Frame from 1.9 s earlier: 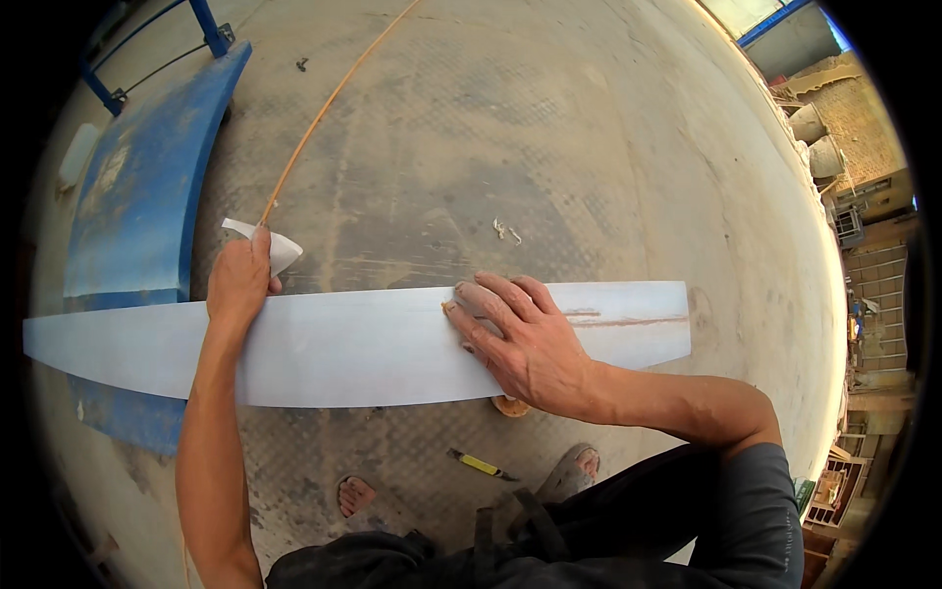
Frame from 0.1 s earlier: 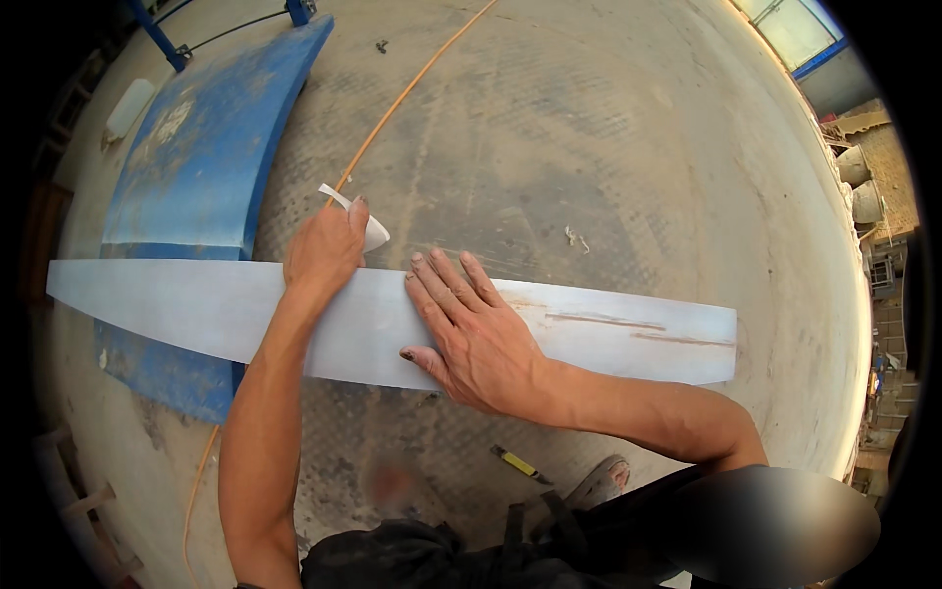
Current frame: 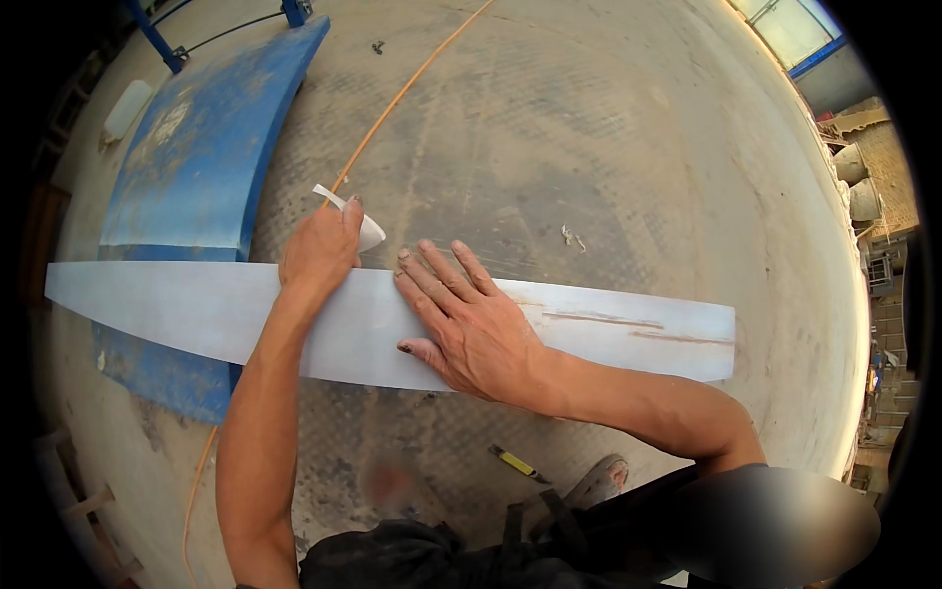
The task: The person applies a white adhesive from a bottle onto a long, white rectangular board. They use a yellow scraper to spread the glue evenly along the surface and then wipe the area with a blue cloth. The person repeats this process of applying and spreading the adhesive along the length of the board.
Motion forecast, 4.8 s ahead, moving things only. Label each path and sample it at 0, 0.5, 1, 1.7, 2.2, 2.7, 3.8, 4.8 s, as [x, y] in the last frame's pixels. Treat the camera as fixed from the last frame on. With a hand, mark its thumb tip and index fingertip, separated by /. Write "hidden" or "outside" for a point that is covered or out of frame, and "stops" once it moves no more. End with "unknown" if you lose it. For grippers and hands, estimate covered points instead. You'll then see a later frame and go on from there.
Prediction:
white plastic glue bottle: hidden hidden hidden hidden hidden [556, 394] [591, 448] [602, 312]
folded white sandpaper piece: [362, 225] [365, 223] [264, 203] [257, 230] [256, 230] [239, 231] [244, 231] [247, 230]
left hand: [355, 199]/[353, 248] [358, 198]/[354, 242] [255, 183]/[263, 232] [250, 208]/[247, 244] [250, 208]/[247, 241] [233, 210]/[227, 240] [239, 213]/[230, 239] [237, 221]/[229, 219]
right hand: [407, 346]/[407, 276] [410, 396]/[410, 313] [382, 377]/[397, 296] [482, 378]/[528, 296] [534, 347]/[567, 279] [575, 395]/[577, 371] [605, 464]/[579, 431] [612, 320]/[589, 299]

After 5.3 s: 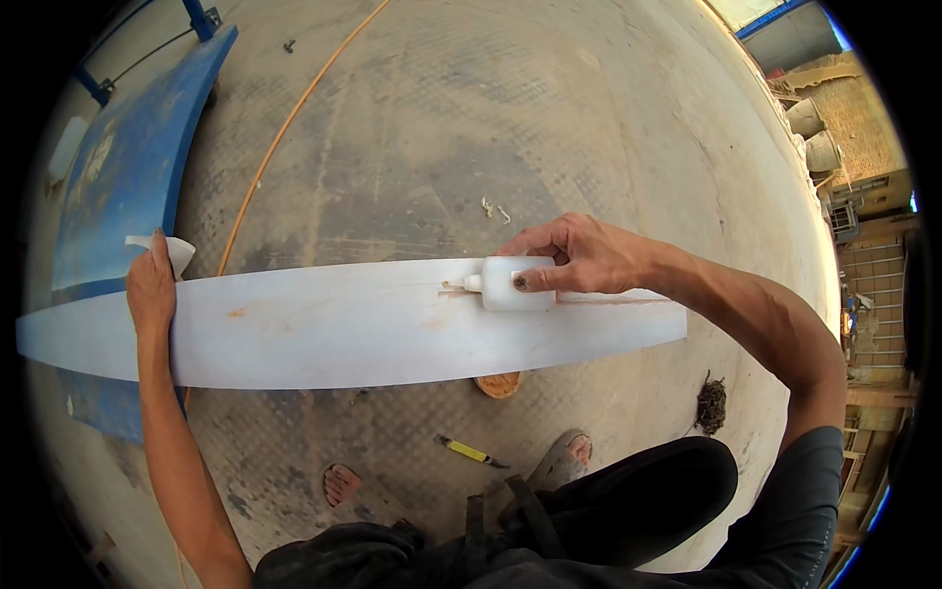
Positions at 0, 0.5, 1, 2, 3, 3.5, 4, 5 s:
white plastic glue bottle: [512, 283] [513, 284] [490, 281] [499, 280] [478, 274] [449, 268] [424, 265] [362, 265]
right hand: [521, 290]/[499, 269] [524, 290]/[502, 271] [504, 280]/[479, 263] [512, 285]/[487, 265] [486, 280]/[465, 256] [457, 274]/[434, 253] [433, 269]/[412, 250] [368, 264]/[353, 249]

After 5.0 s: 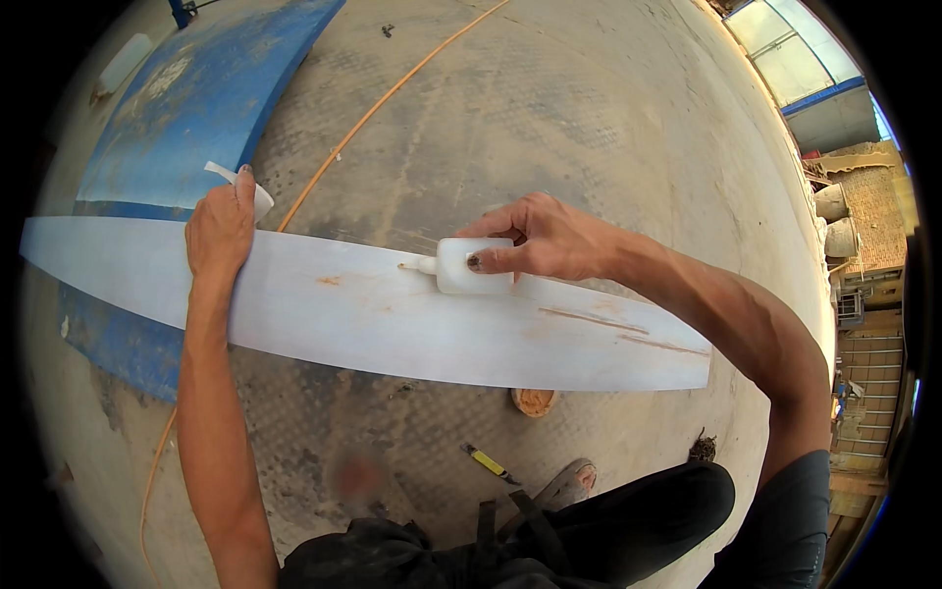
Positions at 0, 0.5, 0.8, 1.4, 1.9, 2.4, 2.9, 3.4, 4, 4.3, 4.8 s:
white plastic glue bottle: [469, 265] [488, 268] [522, 280] [512, 290] [516, 293] [499, 286] [478, 280] [454, 273] [459, 270] [453, 272] [493, 282]
right hand: [483, 266]/[458, 248] [500, 270]/[475, 253] [536, 284]/[513, 263] [525, 292]/[501, 269] [530, 296]/[503, 274] [506, 286]/[483, 266] [486, 279]/[462, 261] [457, 276]/[435, 254] [463, 270]/[440, 248] [456, 276]/[432, 255] [498, 282]/[475, 262]

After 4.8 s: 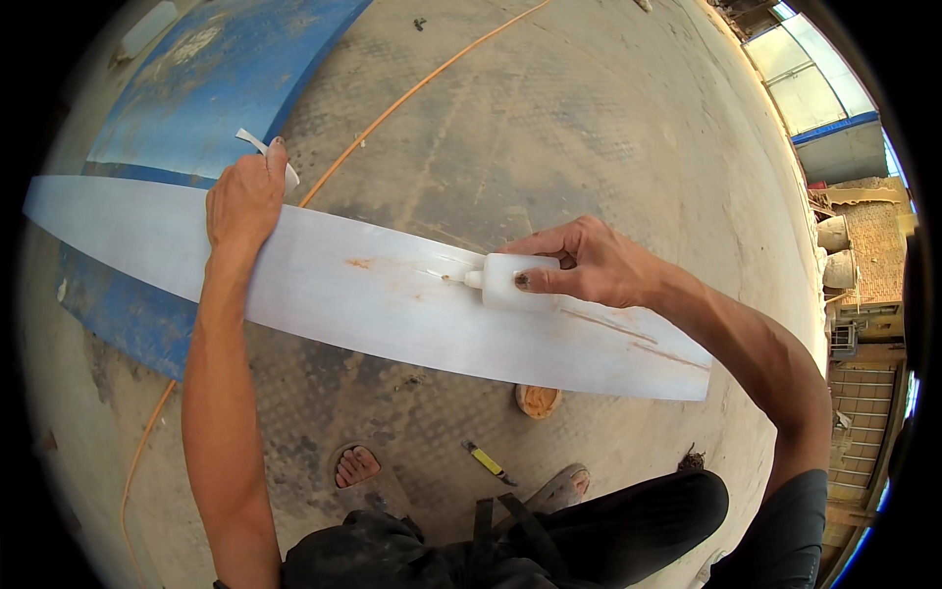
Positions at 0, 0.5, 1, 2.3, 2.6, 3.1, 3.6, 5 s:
white plastic glue bottle: [515, 281] [465, 263] [455, 261] [527, 399] [523, 393] [529, 393] [529, 393] hidden
yellow-handled scraper: [489, 462] [489, 462] [489, 462] [489, 462] [489, 462] [461, 461] [535, 445] [601, 324]
folded white sandpaper piece: [284, 168] [285, 167] [286, 167] [248, 164] [248, 165] [242, 172] [253, 172] [264, 178]
left hand: [279, 141]/[264, 189] [280, 142]/[270, 187] [281, 142]/[268, 186] [245, 139]/[229, 168] [246, 138]/[229, 174] [240, 145]/[224, 175] [250, 144]/[234, 180] [263, 151]/[240, 197]
right hand: [526, 281]/[502, 260] [475, 261]/[453, 242] [461, 264]/[436, 242] [541, 409]/[535, 385] [537, 425]/[534, 405] [462, 464]/[463, 452] [546, 462]/[531, 423] [604, 351]/[575, 318]

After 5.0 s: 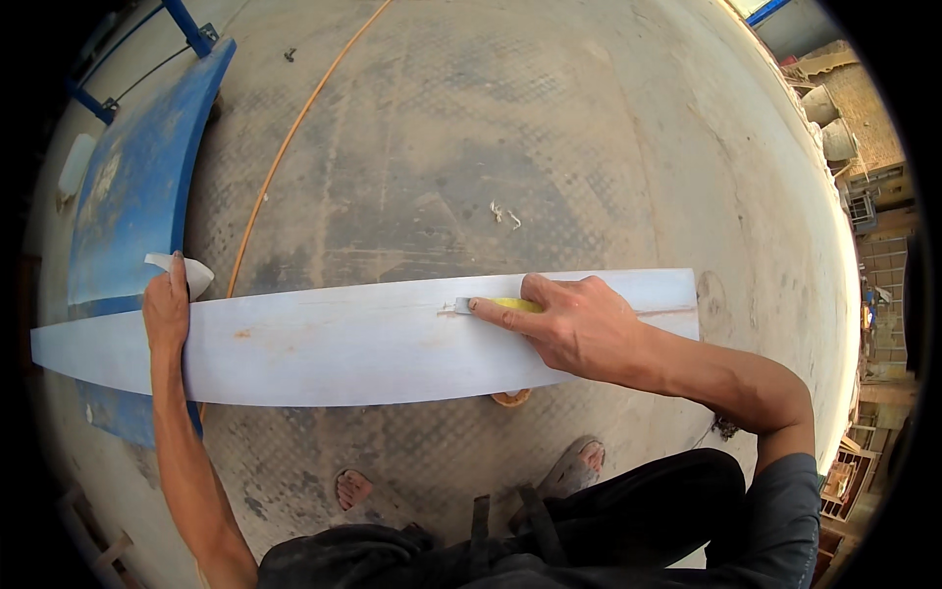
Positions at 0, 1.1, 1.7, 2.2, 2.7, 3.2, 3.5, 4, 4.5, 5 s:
yellow-handled scraper: [503, 306] [485, 306] [475, 301] [481, 307] [460, 307] [463, 304] [463, 305] [477, 307] [439, 305] [459, 306]
right hand: [531, 330]/[478, 306] [520, 345]/[468, 306] [510, 326]/[450, 304] [511, 333]/[457, 306] [498, 329]/[441, 306] [502, 329]/[446, 304] [501, 328]/[441, 306] [509, 331]/[453, 308] [481, 329]/[424, 307] [491, 330]/[431, 308]

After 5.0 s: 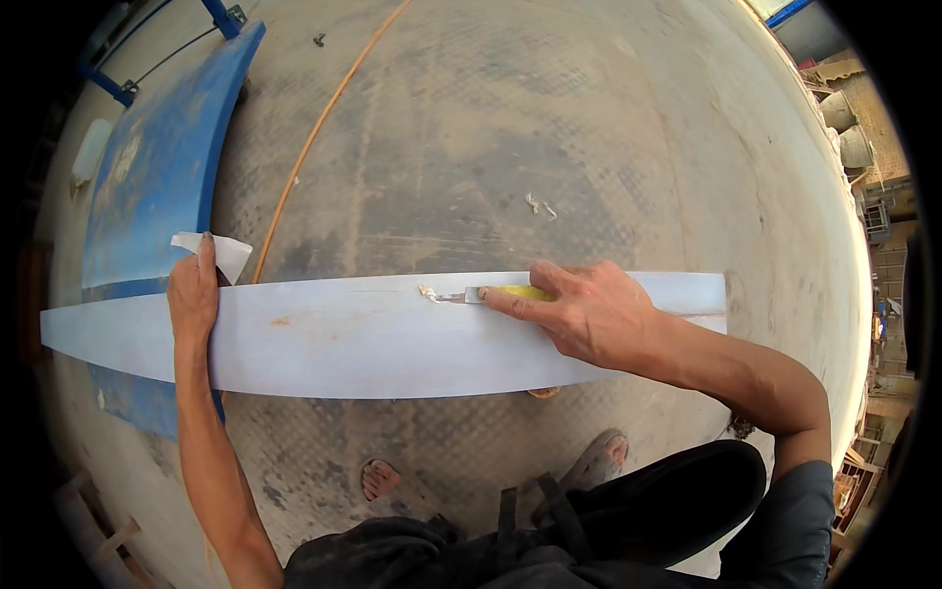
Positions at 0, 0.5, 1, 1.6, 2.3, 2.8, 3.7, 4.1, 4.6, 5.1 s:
yellow-handled scraper: [515, 293] [470, 288] [515, 296] [515, 292] [508, 293] [462, 294] [470, 283] [470, 279] [459, 284] [458, 286]
right hand: [542, 318]/[484, 294] [514, 321]/[452, 288] [539, 322]/[485, 295] [550, 329]/[490, 290] [537, 324]/[483, 294] [506, 324]/[447, 294] [510, 314]/[452, 283] [504, 303]/[449, 282] [497, 307]/[441, 287] [486, 305]/[431, 288]

